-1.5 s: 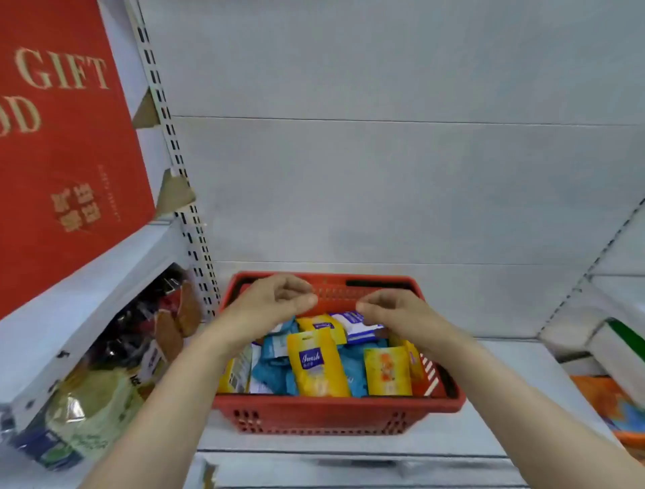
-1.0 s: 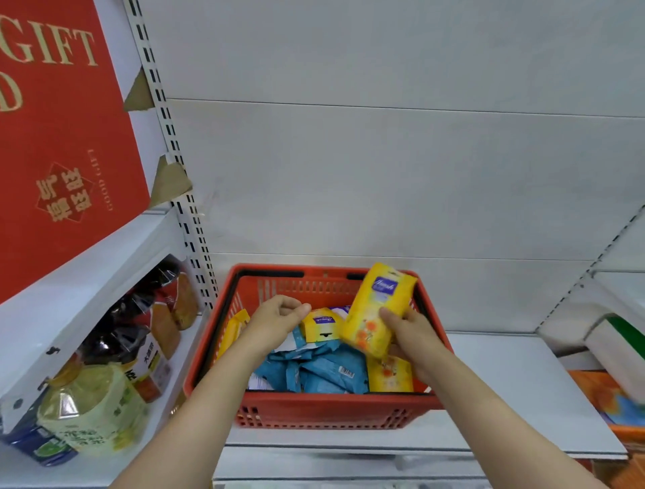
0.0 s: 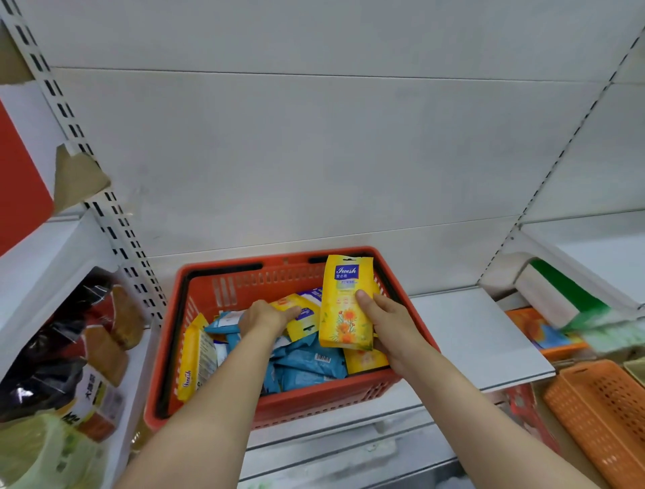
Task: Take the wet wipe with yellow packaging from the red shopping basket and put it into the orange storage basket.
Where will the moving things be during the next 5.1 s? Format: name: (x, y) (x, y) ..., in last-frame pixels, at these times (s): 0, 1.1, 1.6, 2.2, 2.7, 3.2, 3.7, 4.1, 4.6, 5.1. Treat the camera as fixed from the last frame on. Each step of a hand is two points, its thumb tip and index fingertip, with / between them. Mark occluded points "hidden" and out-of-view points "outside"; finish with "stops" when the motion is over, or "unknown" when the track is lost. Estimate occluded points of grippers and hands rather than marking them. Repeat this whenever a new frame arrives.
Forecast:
yellow wet wipe pack: (347, 301) (359, 298) (412, 297) outside outside (637, 404) (583, 401) (589, 403) (576, 400) (582, 399)
yellow wet wipe pack: (298, 315) (301, 309) (342, 285) outside outside (610, 382) (597, 418) (588, 418) (589, 426) (618, 430)
left hand: (301, 305)/(275, 323) (315, 305)/(271, 295) (340, 286)/(325, 269) outside/(640, 402) outside/(637, 377) (596, 376)/(566, 376) (587, 416)/(564, 417) (592, 413)/(548, 420) (588, 422)/(556, 425) (609, 420)/(582, 421)
right hand: (356, 291)/(351, 294) (365, 290)/(365, 291) (408, 304)/(415, 302) outside outside (635, 400)/(634, 392) (584, 395)/(567, 381) (602, 404)/(585, 380) (595, 405)/(565, 375) (596, 377)/(578, 378)

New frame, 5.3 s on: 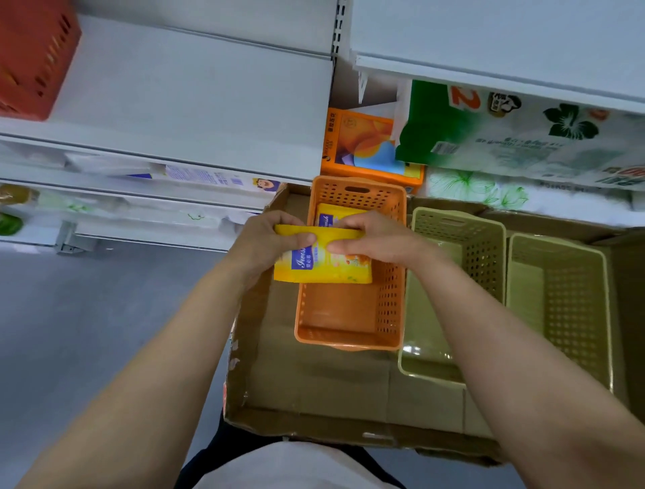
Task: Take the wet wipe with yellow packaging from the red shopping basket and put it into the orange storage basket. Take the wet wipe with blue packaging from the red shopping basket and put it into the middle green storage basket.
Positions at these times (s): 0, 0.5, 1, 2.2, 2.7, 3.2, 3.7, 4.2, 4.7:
yellow wet wipe pack: (322, 255) (345, 266) (332, 273) (332, 279) stops
left hand: (316, 238)/(302, 228) (311, 259)/(309, 245) (309, 270)/(305, 253) (79, 264)/(92, 233) outside outside outside outside outside
right hand: (327, 244)/(325, 235) (338, 255)/(346, 242) (337, 266)/(342, 246) (292, 276)/(303, 251) outside outside outside outside outside

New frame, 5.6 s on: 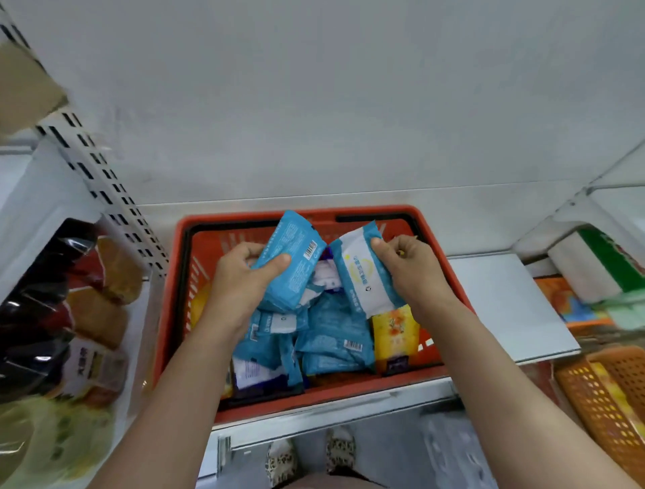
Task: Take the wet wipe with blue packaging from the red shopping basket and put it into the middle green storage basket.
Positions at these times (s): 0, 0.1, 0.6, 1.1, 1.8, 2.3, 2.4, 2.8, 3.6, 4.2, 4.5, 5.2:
light blue wet wipe pack: (366, 270) (374, 277) (588, 395) outside outside outside outside outside stops
light blue wet wipe pack: (289, 260) (305, 259) (520, 354) outside outside outside outside outside outside outside outside outside
left hand: (288, 255)/(277, 251) (306, 261)/(295, 253) (519, 358)/(521, 349) outside outside outside outside outside outside outside outside outside
right hand: (371, 237)/(383, 261) (384, 244)/(388, 265) (605, 393)/(625, 363) outside outside outside outside outside outside outside outside outside

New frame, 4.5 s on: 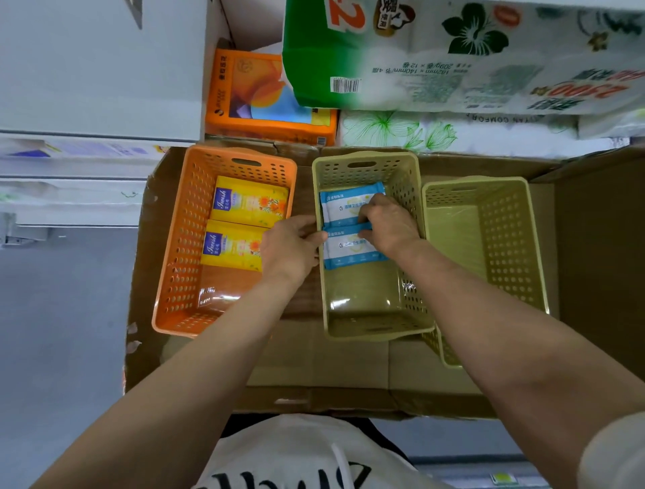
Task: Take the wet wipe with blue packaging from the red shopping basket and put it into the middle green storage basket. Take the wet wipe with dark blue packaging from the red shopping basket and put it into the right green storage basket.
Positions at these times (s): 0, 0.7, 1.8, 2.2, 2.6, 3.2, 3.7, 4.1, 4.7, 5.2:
light blue wet wipe pack: (353, 247) (345, 255) (358, 261) stops
green storage basket: (371, 246) (364, 256) stops
left hand: (323, 232)/(312, 215) (315, 233)/(311, 217) outside outside outside outside outside outside outside outside
right hand: (361, 232)/(361, 217) (351, 247)/(357, 225) (142, 344)/(158, 292) outside outside outside outside outside outside outside

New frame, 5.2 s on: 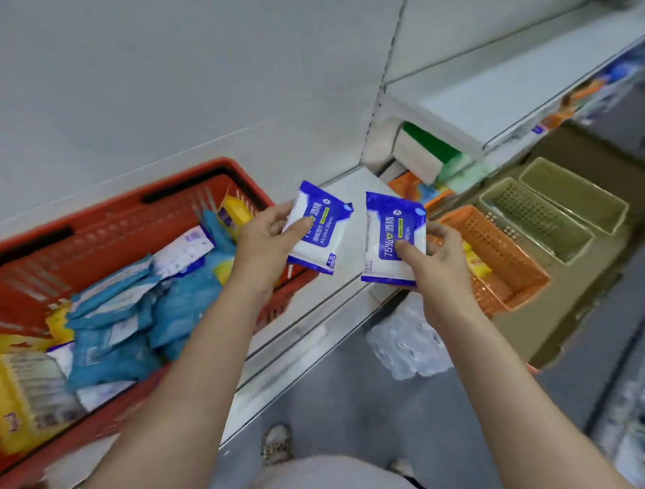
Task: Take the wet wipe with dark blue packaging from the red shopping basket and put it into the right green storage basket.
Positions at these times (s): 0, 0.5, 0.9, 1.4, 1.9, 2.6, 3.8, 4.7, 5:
dark blue alcohol wipe pack: (394, 240) outside outside outside (570, 180) (521, 185) (530, 178) stops
dark blue alcohol wipe pack: (316, 228) (628, 318) outside (617, 201) (581, 192) (554, 183) (542, 193) (534, 203) (535, 202)
left hand: (308, 222)/(305, 206) (608, 313)/(594, 294) (634, 258)/(618, 250) (608, 199)/(595, 196) (576, 192)/(566, 191) (551, 181)/(539, 184) (545, 190)/(524, 180) stops
right hand: (396, 238)/(422, 223) outside outside outside (572, 174)/(572, 169) (525, 179)/(522, 177) (533, 190)/(526, 187) stops

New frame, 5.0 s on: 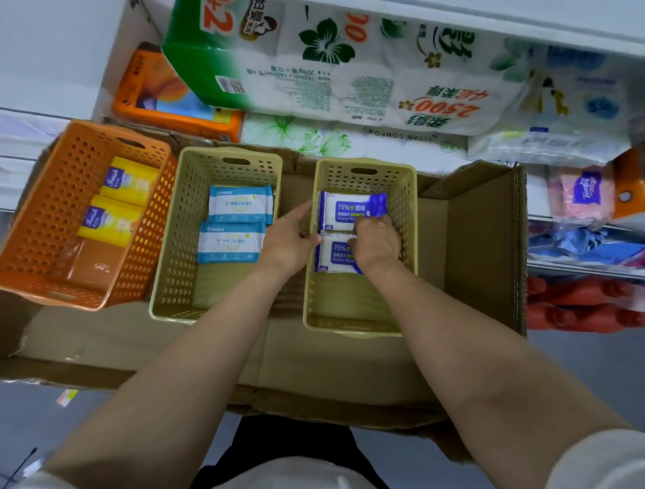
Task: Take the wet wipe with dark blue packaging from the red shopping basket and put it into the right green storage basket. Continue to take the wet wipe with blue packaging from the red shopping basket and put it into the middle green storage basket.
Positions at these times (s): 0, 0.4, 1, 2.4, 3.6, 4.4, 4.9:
left hand: (319, 232)/(311, 195) (273, 240)/(260, 219) outside outside outside outside outside
right hand: (355, 237)/(360, 229) (358, 230)/(364, 217) outside outside outside outside outside

